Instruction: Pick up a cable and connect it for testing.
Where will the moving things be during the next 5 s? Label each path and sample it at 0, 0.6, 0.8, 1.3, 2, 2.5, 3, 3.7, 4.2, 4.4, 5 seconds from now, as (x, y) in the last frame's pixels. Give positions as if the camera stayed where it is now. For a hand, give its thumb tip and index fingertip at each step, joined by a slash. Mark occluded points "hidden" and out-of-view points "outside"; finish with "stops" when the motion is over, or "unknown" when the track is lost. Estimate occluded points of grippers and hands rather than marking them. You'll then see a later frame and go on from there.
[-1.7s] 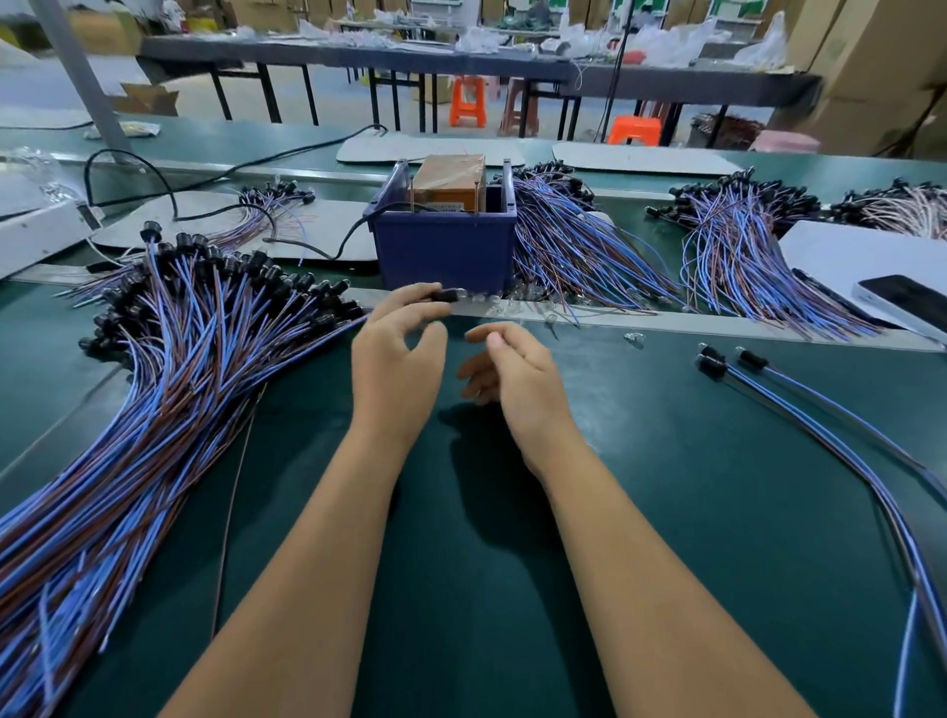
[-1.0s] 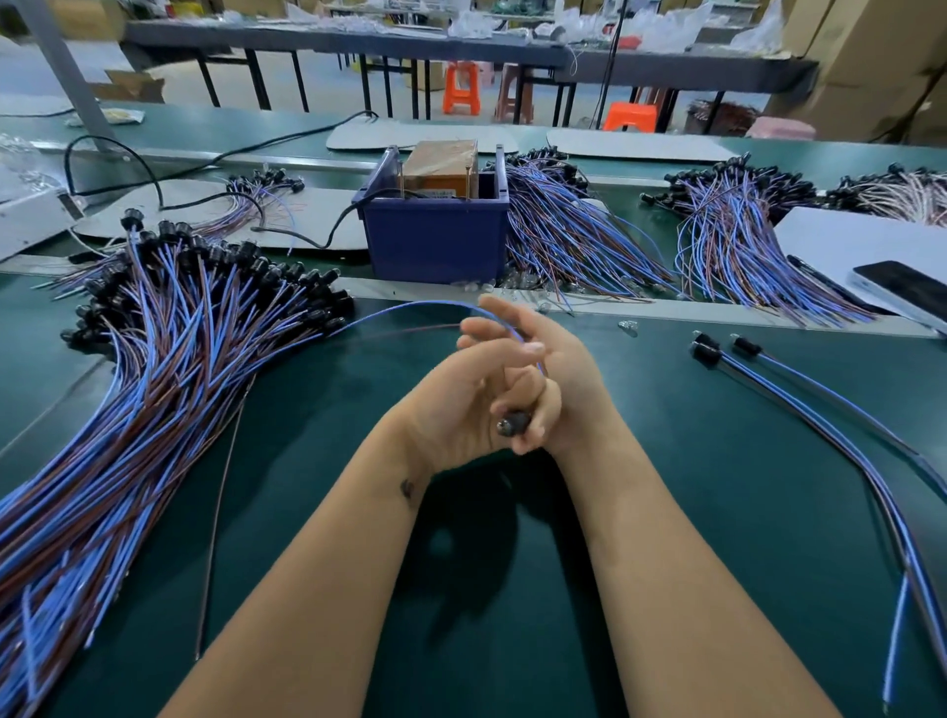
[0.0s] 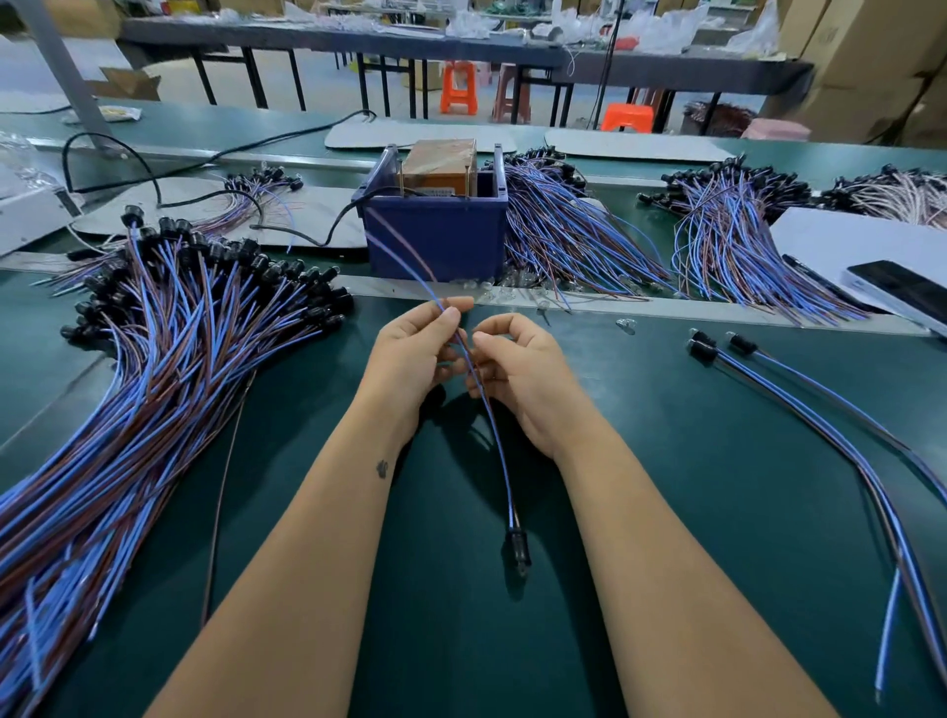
blue and brown cable with black bulb socket: (471, 363) (449, 379) (449, 387) (412, 381) (407, 374) (406, 372) (405, 371) (405, 371) (405, 370) (416, 363) (458, 356)
left hand: (453, 314)/(474, 306) (446, 314)/(466, 304) (453, 318)/(476, 310) (400, 313)/(427, 308) (392, 313)/(402, 319) (389, 314)/(401, 319) (390, 314)/(402, 317) (391, 313)/(401, 317) (392, 315)/(404, 324) (409, 308)/(433, 303) (423, 296)/(443, 307)
right hand: (472, 337)/(475, 336) (478, 336)/(468, 340) (475, 329)/(461, 332) (516, 312)/(507, 315) (518, 310)/(508, 310) (516, 311)/(506, 311) (517, 311)/(503, 311) (515, 314)/(501, 313) (514, 313)/(502, 312) (506, 307)/(495, 307) (459, 358)/(452, 324)

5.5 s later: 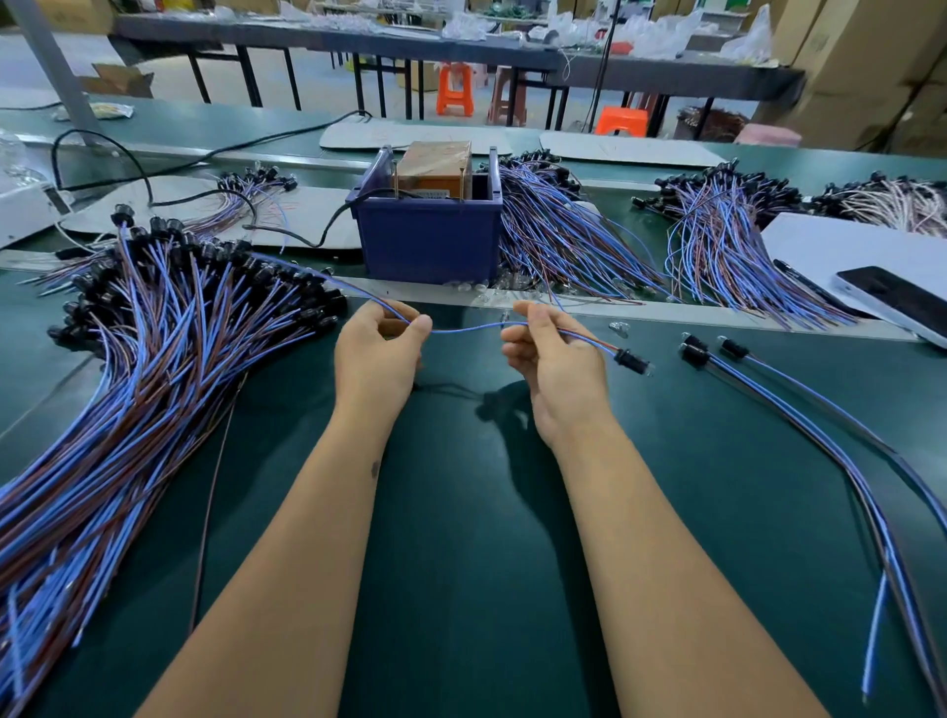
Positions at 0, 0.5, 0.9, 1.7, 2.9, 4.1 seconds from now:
blue and brown cable with black bulb socket: (459, 330) (543, 362) (660, 461) (890, 482) hidden hidden
left hand: (420, 319)/(418, 323) (542, 427)/(547, 426) (632, 469)/(680, 472) (599, 394)/(622, 399) (323, 340)/(310, 334) (519, 342)/(541, 385)
right hand: (531, 309)/(515, 308) (573, 317)/(553, 328) (630, 356)/(619, 355) (629, 353)/(626, 344) (465, 363)/(465, 358) (491, 317)/(458, 326)

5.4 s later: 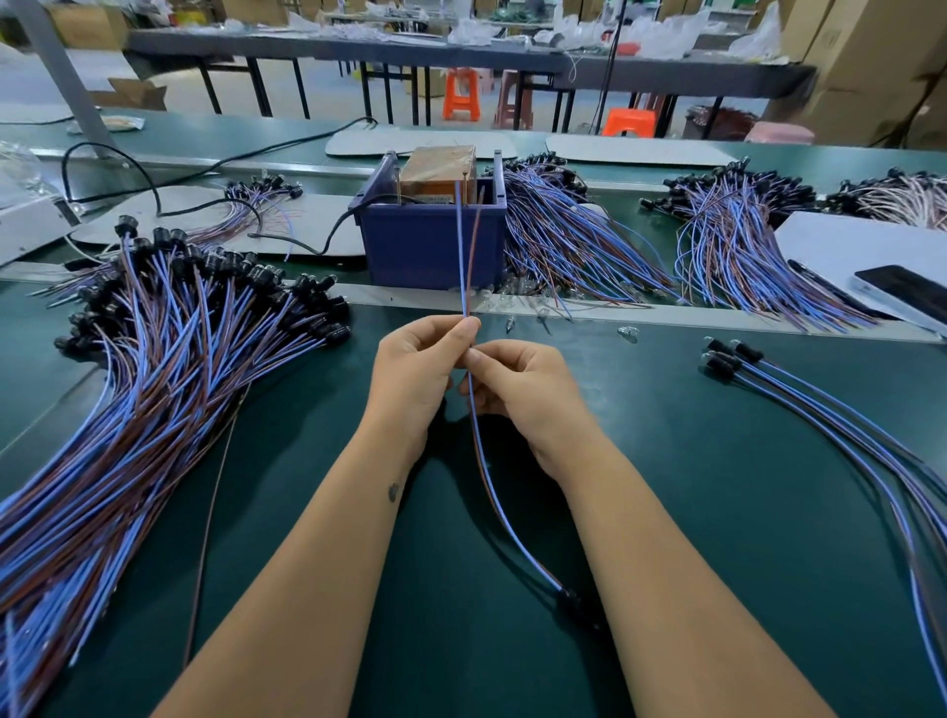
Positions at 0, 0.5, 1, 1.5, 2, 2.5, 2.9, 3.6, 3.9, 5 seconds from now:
blue and brown cable with black bulb socket: (472, 400) (462, 393) (430, 390) (410, 407) (404, 402) (397, 402) (393, 402) (390, 405) (389, 405) (440, 389)
left hand: (474, 321)/(479, 327) (428, 308)/(437, 319) (404, 334)/(427, 314) (400, 329)/(423, 320) (393, 322)/(414, 319) (385, 318)/(404, 310) (374, 319)/(389, 303) (366, 322)/(382, 303) (365, 323)/(383, 305) (454, 323)/(476, 329)
right hand: (461, 355)/(450, 364) (489, 339)/(473, 349) (515, 340)/(495, 332) (512, 344)/(496, 320) (505, 343)/(488, 318) (504, 345)/(488, 319) (506, 344)/(488, 320) (510, 342)/(492, 319) (509, 343)/(492, 320) (464, 349)/(458, 344)

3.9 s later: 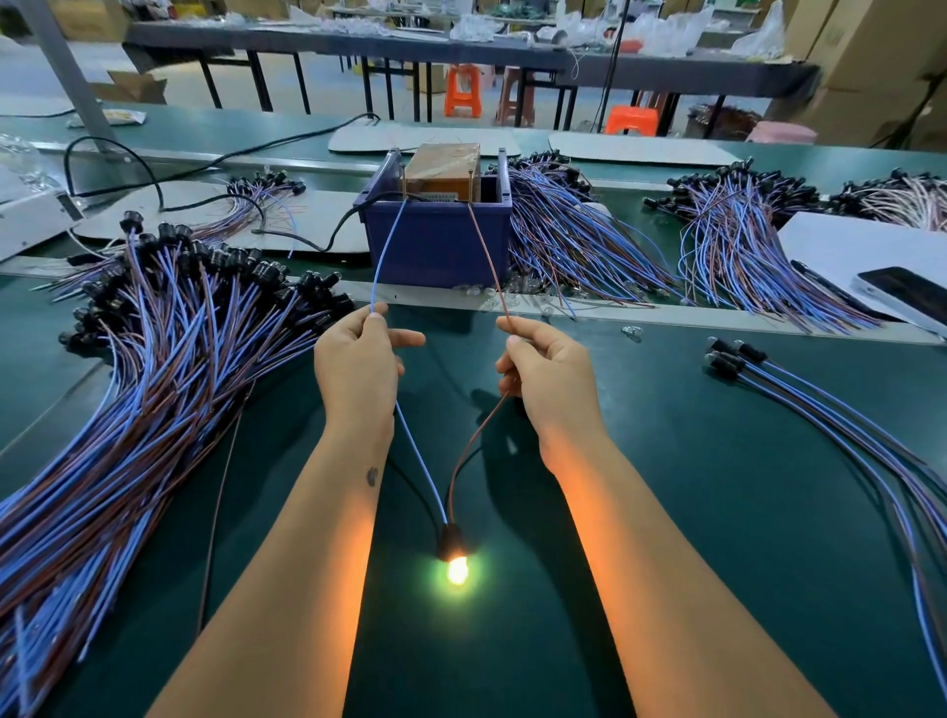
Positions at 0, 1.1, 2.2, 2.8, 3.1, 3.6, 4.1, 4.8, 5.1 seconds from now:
blue and brown cable with black bulb socket: (397, 403) (448, 387) (574, 425) (940, 475) (915, 490) hidden hidden hidden hidden
blue and brown cable with black bulb socket: hidden hidden hidden hidden hidden hidden hidden (389, 343) (478, 313)
left hand: (370, 320)/(388, 302) (460, 321)/(482, 328) (569, 443)/(579, 443) (817, 581)/(869, 565) (631, 406)/(643, 407) (384, 352)/(359, 348) (344, 345)/(336, 319) (528, 324)/(547, 294) (565, 308)/(603, 378)
right hand: (514, 342)/(497, 318) (470, 347)/(464, 342) (574, 321)/(556, 335) (808, 402)/(812, 379) (679, 357)/(682, 335) (487, 358)/(483, 363) (482, 361)/(469, 372) (517, 311)/(476, 315) (558, 309)/(543, 336)

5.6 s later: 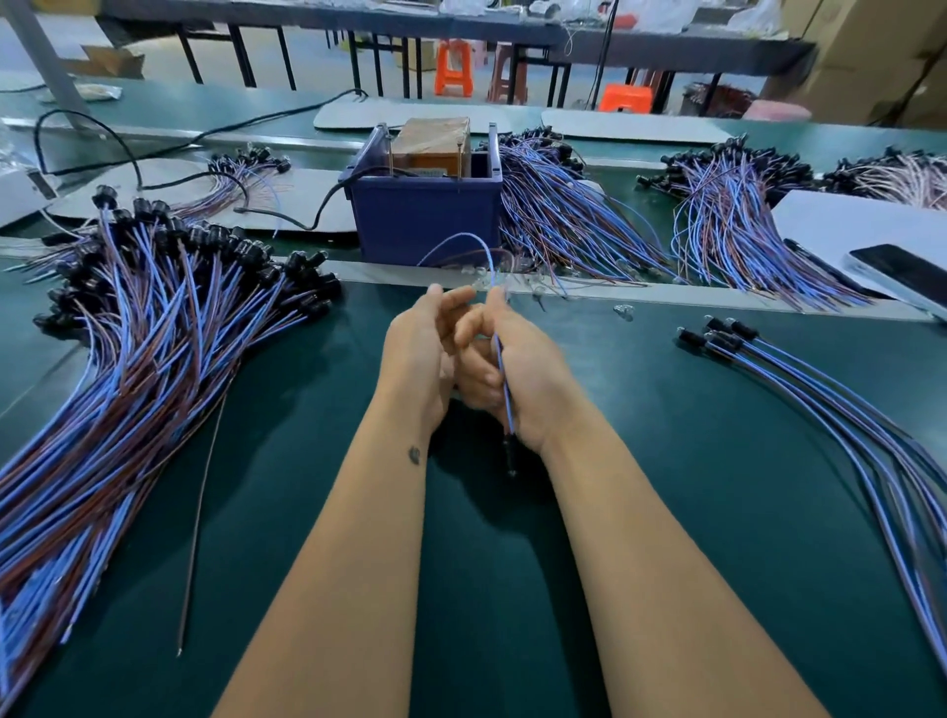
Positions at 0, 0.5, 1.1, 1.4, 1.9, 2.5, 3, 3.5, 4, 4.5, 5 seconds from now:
blue and brown cable with black bulb socket: (493, 296) (464, 333) (467, 358) (464, 358) (425, 354) (411, 372) (401, 376) (400, 371) stops
left hand: (437, 289)/(481, 299) (465, 296)/(484, 314) (445, 283)/(471, 288) (450, 273)/(476, 282) (408, 284)/(433, 293) (383, 311)/(406, 301) (374, 298)/(393, 295) (377, 309)/(396, 289) (380, 302)/(388, 277) stops
right hand: (490, 287)/(463, 342) (453, 297)/(447, 359) (545, 290)/(524, 289) (529, 281)/(499, 296) (510, 316)/(493, 298) (518, 292)/(500, 315) (535, 298)/(513, 290) (542, 302)/(526, 294) (543, 294)/(529, 286) (544, 298)/(530, 290) (535, 293)/(519, 285)

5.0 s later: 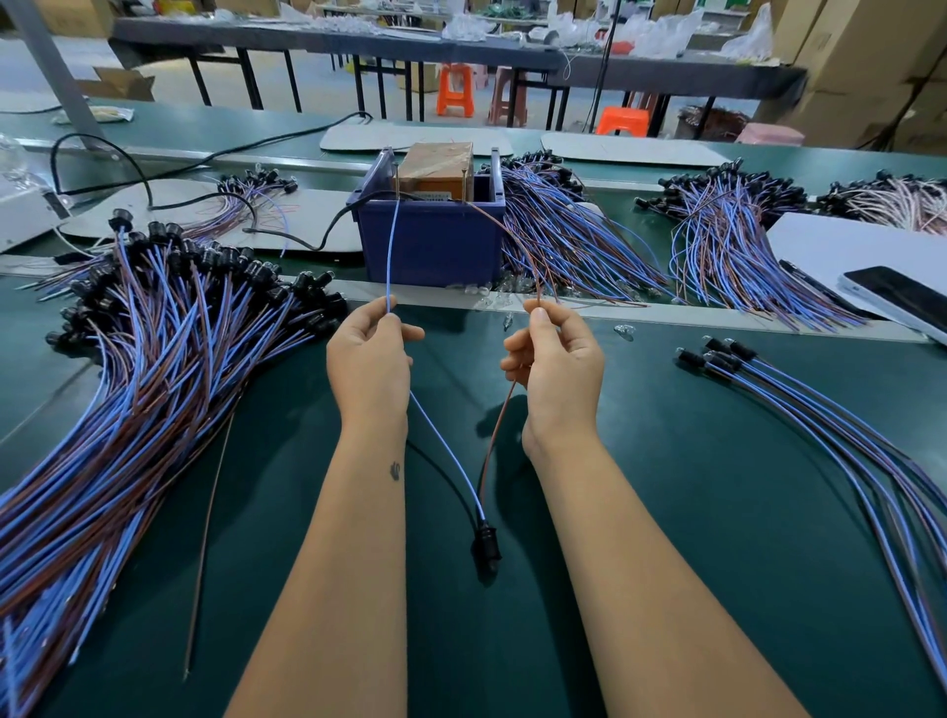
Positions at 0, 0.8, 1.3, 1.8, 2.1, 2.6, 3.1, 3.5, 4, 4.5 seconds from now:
blue and brown cable with black bulb socket: (408, 388) (409, 389) (409, 387) (414, 383) (464, 383) (461, 355) (505, 334) (696, 407) (897, 530) (922, 509)
left hand: (385, 320)/(393, 295) (386, 318)/(394, 295) (386, 319)/(394, 294) (391, 315)/(399, 293) (452, 310)/(478, 304) (407, 295)/(416, 312) (460, 328)/(454, 329) (677, 423)/(680, 417) (849, 576)/(848, 547) (619, 396)/(637, 403)
right hand: (538, 315)/(522, 307) (532, 310)/(518, 301) (534, 306)/(519, 295) (535, 304)/(520, 292) (469, 321)/(459, 305) (438, 394)/(427, 335) (565, 298)/(541, 298) (642, 334)/(628, 352) (764, 403)/(759, 405) (667, 361)/(656, 349)

